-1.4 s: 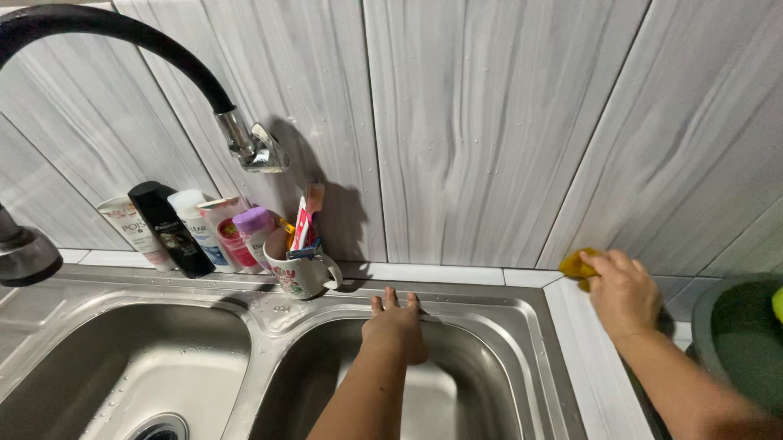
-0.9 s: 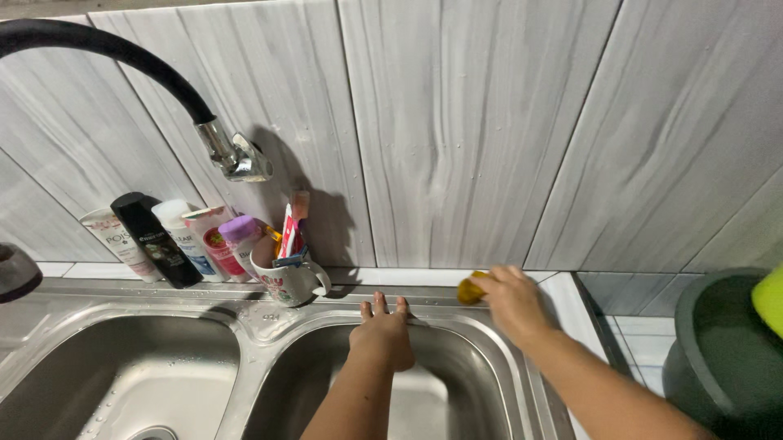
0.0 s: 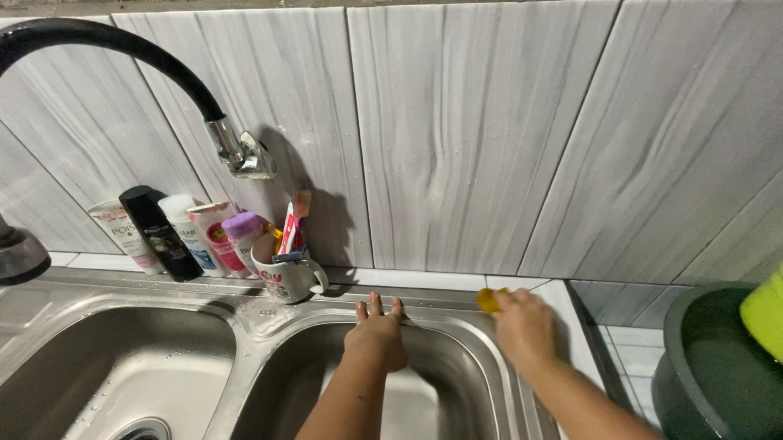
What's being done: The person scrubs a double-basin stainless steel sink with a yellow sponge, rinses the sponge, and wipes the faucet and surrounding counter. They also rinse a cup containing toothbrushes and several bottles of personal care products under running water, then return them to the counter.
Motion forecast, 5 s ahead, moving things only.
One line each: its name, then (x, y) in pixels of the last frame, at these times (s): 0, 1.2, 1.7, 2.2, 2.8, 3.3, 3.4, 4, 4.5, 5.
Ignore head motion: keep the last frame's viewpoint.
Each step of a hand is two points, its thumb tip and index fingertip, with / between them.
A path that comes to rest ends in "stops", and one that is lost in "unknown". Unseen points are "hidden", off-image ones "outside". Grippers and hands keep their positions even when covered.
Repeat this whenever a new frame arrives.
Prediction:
yellow sponge: (489, 299) (316, 314) (254, 314) (238, 349) (228, 377) outside outside outside outside outside
left hand: (383, 356)/(395, 297) (263, 392)/(236, 349) (277, 418)/(237, 354) (277, 414)/(238, 354) (217, 401)/(249, 391) outside outside outside outside outside
right hand: (494, 315)/(496, 295) (318, 329)/(317, 309) (267, 321)/(260, 305) (253, 360)/(242, 342) (239, 389)/(226, 371) outside outside outside outside outside

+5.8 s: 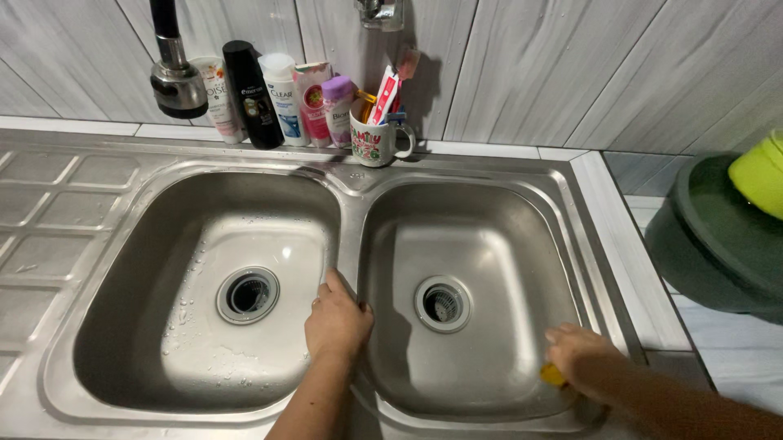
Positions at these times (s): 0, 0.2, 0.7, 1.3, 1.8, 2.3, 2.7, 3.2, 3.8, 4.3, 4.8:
yellow sponge: (553, 374) (538, 313) (523, 318) (494, 269) (428, 249) (414, 249) (415, 270) (538, 175) (600, 157) (611, 208) (577, 261)
right hand: (562, 364)/(557, 354) (557, 318)/(552, 311) (527, 313)/(537, 311) (507, 277)/(509, 271) (438, 252)/(434, 248) (427, 257)/(421, 246) (431, 279)/(426, 266) (553, 187)/(538, 175) (605, 170)/(602, 154) (619, 219)/(612, 206) (588, 278)/(578, 260)

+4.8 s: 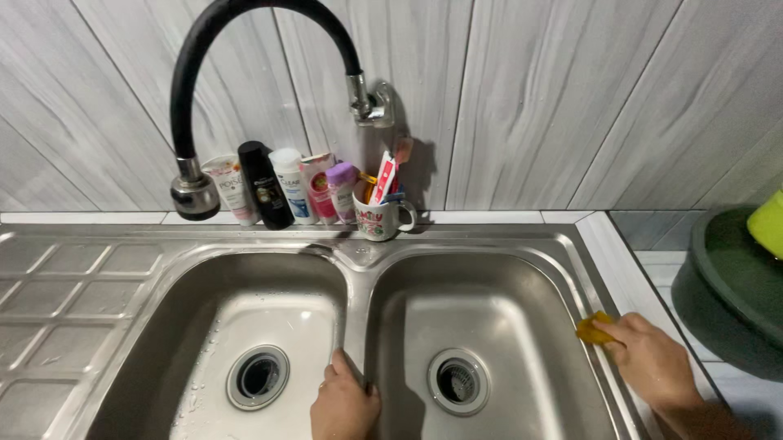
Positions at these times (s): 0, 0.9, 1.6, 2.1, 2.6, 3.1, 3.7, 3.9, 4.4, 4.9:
yellow sponge: (595, 329) (319, 327) (319, 399) (322, 379) hidden hidden hidden (515, 316) (617, 288) (573, 228)
black flexible faucet spout: (220, 12) (220, 12) (220, 12) outside outside outside outside (439, 4) (444, 0) outside
left hand: (374, 389)/(333, 350) (306, 427)/(300, 408) (263, 362)/(262, 340) (221, 184)/(167, 120) (222, 197)/(190, 117) (382, 214)/(327, 124) (519, 174)/(470, 99) (524, 165)/(478, 90) (550, 179)/(501, 123) (464, 189)/(457, 174)
right hand: (609, 348)/(596, 328) (357, 341)/(343, 317) (349, 409)/(338, 386) (346, 394)/(339, 378) (337, 387)/(333, 373) (342, 392)/(336, 378) (411, 374)/(403, 357) (529, 335)/(530, 319) (614, 303)/(625, 292) (571, 241)/(581, 232)

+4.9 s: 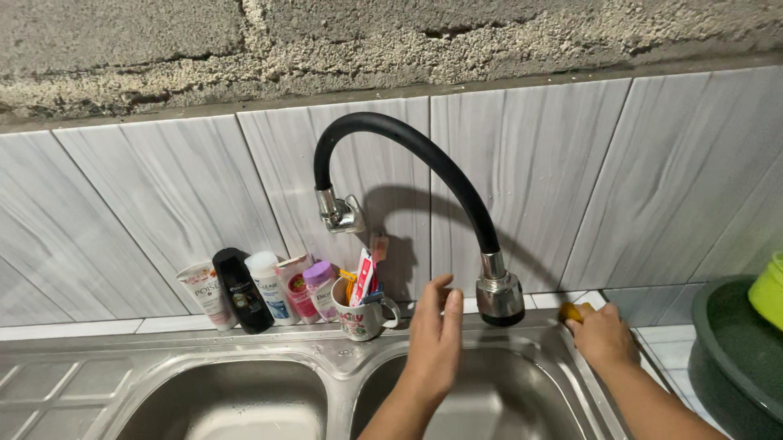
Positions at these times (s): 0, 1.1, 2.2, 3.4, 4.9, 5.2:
yellow sponge: (571, 314) (587, 331) stops
white printed mug: (358, 317) (363, 320) (365, 319) (430, 344) (434, 431) (431, 420)
bunch of toothbrushes, razors and toothpaste: (365, 280) (373, 285) (375, 283) (403, 337) (482, 370) (478, 383)
chrome tap handle: (354, 214) (354, 231) (348, 228) stops
left hand: (455, 296)/(446, 278) (430, 320)/(424, 318) (441, 331)/(424, 331) (430, 378)/(431, 394) (420, 432)/(401, 431) (414, 409)/(421, 426)
right hand: (571, 324)/(580, 312) (388, 247)/(355, 221) (472, 329)/(464, 318) (463, 320)/(447, 327) (475, 330)/(477, 333) (468, 344)/(468, 348)

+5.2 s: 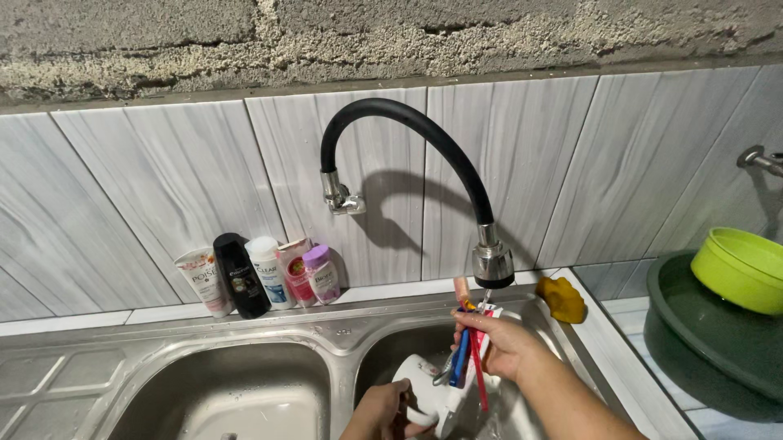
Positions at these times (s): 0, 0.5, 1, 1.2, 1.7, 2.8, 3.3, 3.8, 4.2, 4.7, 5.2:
white printed mug: (423, 389) (463, 353) (429, 366) (438, 366) (470, 315) (449, 363) (449, 378) (510, 387) (491, 367) (458, 358) (457, 359)
bunch of toothbrushes, razors and toothpaste: (469, 348) (506, 353) (503, 359) (497, 351) (541, 323) (477, 340) (472, 336) (509, 321) (535, 312) (510, 320) (510, 320)
left hand: (407, 379)/(414, 394) (453, 348)/(459, 362) (429, 371)/(429, 386) (423, 366)/(437, 379) (453, 325)/(471, 319) (452, 378)/(443, 387) (453, 379)/(447, 372) (490, 377)/(489, 377) (471, 362)/(476, 360) (450, 360)/(448, 375) (455, 375)/(444, 376)
right hand: (459, 314)/(459, 318) (499, 314)/(495, 323) (494, 323)/(486, 323) (495, 313)/(487, 315) (544, 293)/(535, 293) (451, 305)/(453, 309) (453, 296)/(451, 300) (514, 285)/(511, 283) (544, 275)/(542, 277) (514, 286)/(510, 285) (513, 285)/(512, 285)

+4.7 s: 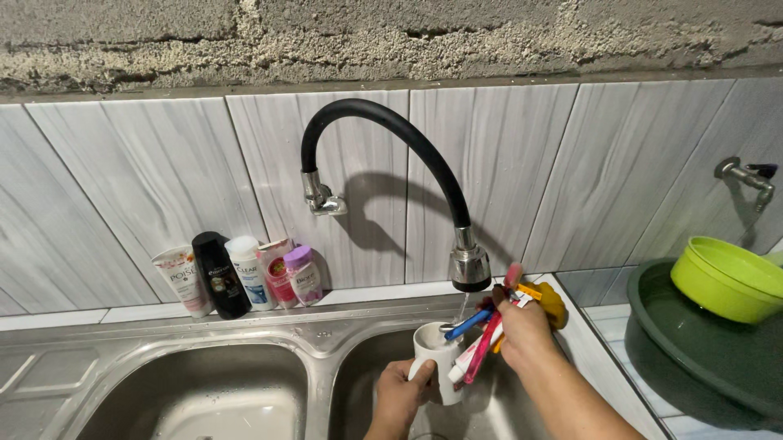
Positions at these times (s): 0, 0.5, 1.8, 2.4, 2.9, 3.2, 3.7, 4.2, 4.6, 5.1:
white printed mug: (439, 362) (438, 363) (430, 395) (448, 390) (448, 386) (434, 375) (436, 387) (423, 377) (423, 377) (410, 392)
bunch of toothbrushes, razors and toothpaste: (491, 325) (491, 324) (488, 321) (480, 337) (468, 331) (452, 331) (436, 341) (427, 337) (421, 338) (396, 342)
left hand: (431, 364)/(428, 379) (434, 380)/(424, 380) (424, 398)/(412, 405) (446, 408)/(436, 394) (444, 389)/(426, 387) (432, 379)/(412, 384) (431, 388)/(423, 375) (416, 384)/(409, 373) (415, 382)/(408, 373) (419, 402)/(410, 397)
right hand: (496, 291)/(492, 290) (494, 289)/(494, 290) (493, 284)/(493, 282) (476, 306)/(486, 297) (456, 310)/(475, 299) (436, 331)/(440, 310) (437, 323)/(429, 317) (449, 306)/(441, 307) (463, 304)/(458, 336) (381, 353)/(383, 347)

